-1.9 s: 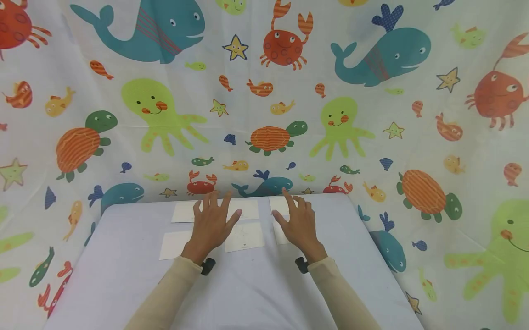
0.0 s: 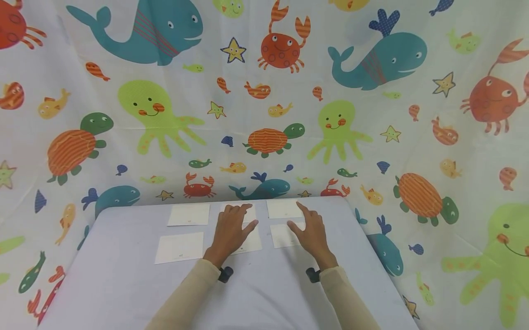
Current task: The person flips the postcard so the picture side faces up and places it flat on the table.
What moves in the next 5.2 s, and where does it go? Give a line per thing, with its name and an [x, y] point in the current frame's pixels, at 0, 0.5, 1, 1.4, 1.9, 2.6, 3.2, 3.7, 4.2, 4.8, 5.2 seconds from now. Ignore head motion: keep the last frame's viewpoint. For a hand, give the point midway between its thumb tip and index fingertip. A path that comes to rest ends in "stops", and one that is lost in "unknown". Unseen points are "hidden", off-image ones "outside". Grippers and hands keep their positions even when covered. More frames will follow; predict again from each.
left hand: [249, 215] [257, 218] [263, 222] [265, 225] [267, 229] [270, 230] stops
right hand: [289, 214] [292, 216] [296, 219] [297, 223] [297, 226] [300, 226] [301, 228] [301, 228] [299, 230] [300, 231] [303, 231]

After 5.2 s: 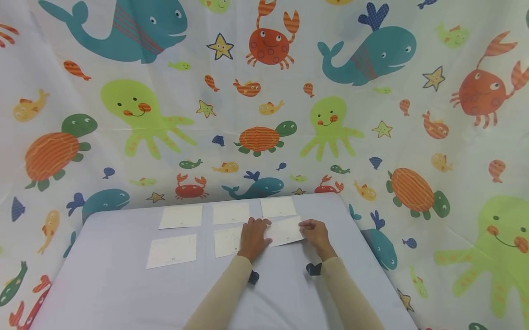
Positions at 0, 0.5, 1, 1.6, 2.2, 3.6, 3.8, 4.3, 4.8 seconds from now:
red postcard with white back: [284, 231] [285, 227] [284, 226] [283, 225] [283, 219] [286, 222] [285, 223] [284, 227] [283, 231]
left hand: [266, 232] [264, 229] [262, 227] [259, 224] [260, 221] [262, 221] [262, 223] [262, 227] [261, 233]

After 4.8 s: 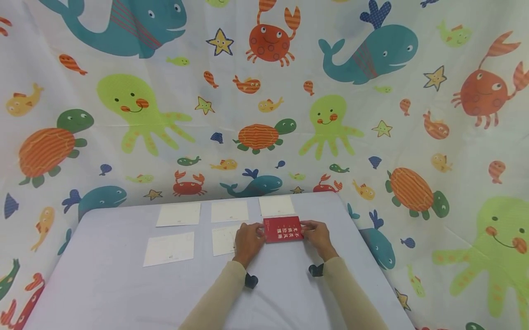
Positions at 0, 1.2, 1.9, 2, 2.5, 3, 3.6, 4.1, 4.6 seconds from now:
left hand: [260, 232] [258, 229] [257, 222] [256, 222] [257, 218] [258, 212] stops
right hand: [298, 228] [297, 228] [294, 220] [294, 219] [292, 214] [290, 208] stops

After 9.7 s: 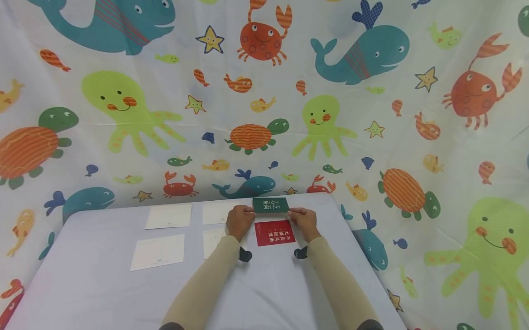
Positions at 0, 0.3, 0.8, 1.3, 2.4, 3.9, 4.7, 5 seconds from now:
left hand: [248, 213] [247, 214] [248, 215] [247, 213] [239, 208] [227, 212] [226, 211] [223, 211]
right hand: [284, 212] [284, 214] [284, 214] [283, 213] [271, 210] [263, 210] [260, 208] [258, 208]

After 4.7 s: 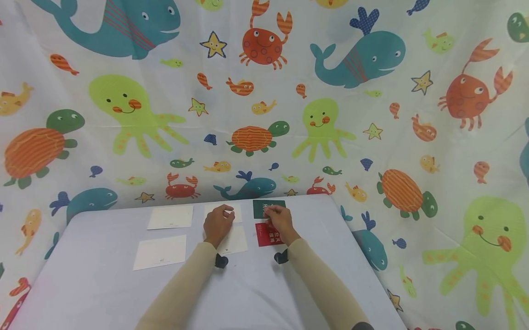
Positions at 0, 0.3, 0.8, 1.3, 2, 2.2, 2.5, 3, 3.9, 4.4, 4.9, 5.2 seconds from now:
left hand: [227, 211] [224, 211] [220, 211] [219, 211] [217, 212] [217, 211] [214, 211] [211, 212] [203, 213] stops
right hand: [261, 209] [259, 209] [256, 209] [255, 210] [254, 211] [255, 210] [254, 211] [252, 211] [245, 214] stops

